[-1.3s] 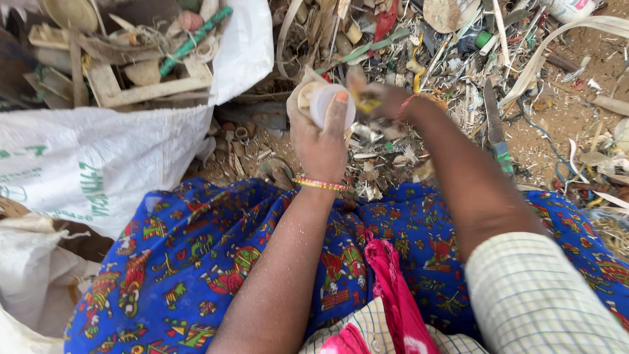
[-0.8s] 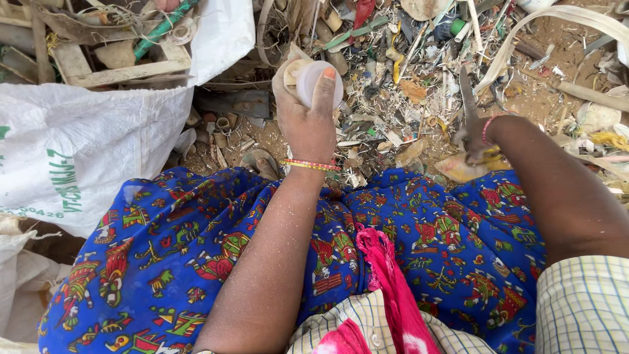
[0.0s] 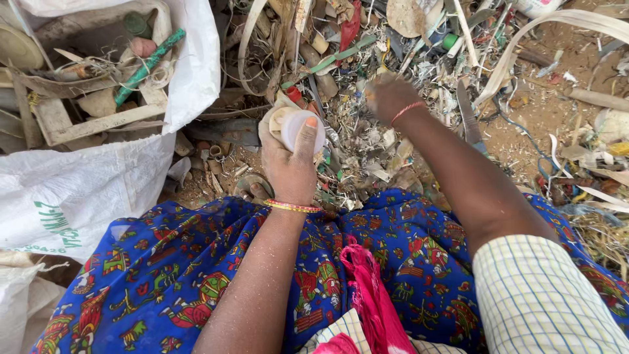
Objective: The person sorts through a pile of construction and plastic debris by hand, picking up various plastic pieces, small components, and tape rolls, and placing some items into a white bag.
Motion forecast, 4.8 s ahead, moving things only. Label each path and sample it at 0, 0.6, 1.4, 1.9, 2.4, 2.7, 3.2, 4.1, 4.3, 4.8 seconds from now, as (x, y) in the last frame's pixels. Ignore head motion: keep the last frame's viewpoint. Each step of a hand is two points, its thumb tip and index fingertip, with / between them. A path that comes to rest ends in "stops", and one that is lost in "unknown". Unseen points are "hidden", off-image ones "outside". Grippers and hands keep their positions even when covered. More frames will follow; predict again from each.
bunch of translucent white lid and beige plastic pieces: (296, 127) (298, 130) (305, 132) (306, 135) (309, 134) (306, 133) hidden hidden (307, 132) (317, 132)
cream plastic pipe fitting: hidden hidden hidden (371, 129) hidden hidden hidden hidden (309, 148) (317, 147)
short pale pink tube: hidden hidden hidden hidden hidden hidden hidden (299, 127) (284, 133) (290, 135)
left hand: (311, 121)/(284, 107) (312, 122)/(285, 107) (322, 125)/(292, 111) (322, 128)/(294, 113) (326, 128)/(299, 115) (320, 127)/(296, 115) (288, 121)/(281, 104) (312, 135)/(308, 104) (318, 141)/(295, 106) (324, 140)/(313, 117)
right hand: (371, 105)/(370, 97) (388, 143)/(383, 121) (380, 144)/(379, 140) (372, 128)/(371, 114) (339, 167)/(351, 155) (357, 146)/(357, 136) (302, 125)/(303, 106) (317, 145)/(294, 88) (335, 113)/(299, 99) (421, 108)/(448, 75)

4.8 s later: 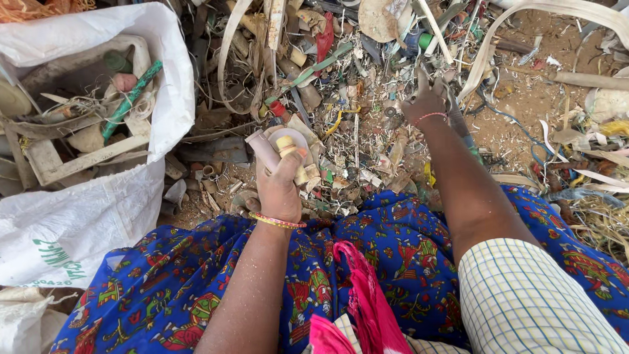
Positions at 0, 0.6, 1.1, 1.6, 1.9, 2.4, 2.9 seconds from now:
bunch of translucent white lid and beige plastic pieces: (290, 146) (291, 144) (293, 145) (289, 140) (325, 147) (345, 155) (321, 146)
cream plastic pipe fitting: (292, 159) (292, 157) (296, 158) (293, 155) (326, 162) (335, 171) (308, 159)
short pale pink tube: (263, 151) (262, 148) (268, 151) (263, 148) (301, 147) (318, 147) (281, 140)
blue tape roll: (413, 41) (394, 65) (399, 89) (362, 147) (355, 130) (369, 138) (330, 121)
knife with green taped handle: (459, 122) (452, 135) (455, 147) (460, 161) stops
green bottle cap: (426, 40) (405, 71) (392, 123) (388, 155) stops
left hand: (297, 153)/(285, 130) (298, 151)/(284, 127) (296, 154)/(283, 130) (293, 151)/(281, 128) (331, 161)/(322, 130) (340, 176)/(344, 138) (318, 158)/(316, 125)
right hand: (400, 104)/(422, 68) (328, 147)/(331, 132) (391, 99)/(399, 63) (367, 150)/(362, 135) (366, 148)/(346, 113) (352, 121)/(335, 124) (379, 127)/(386, 116)

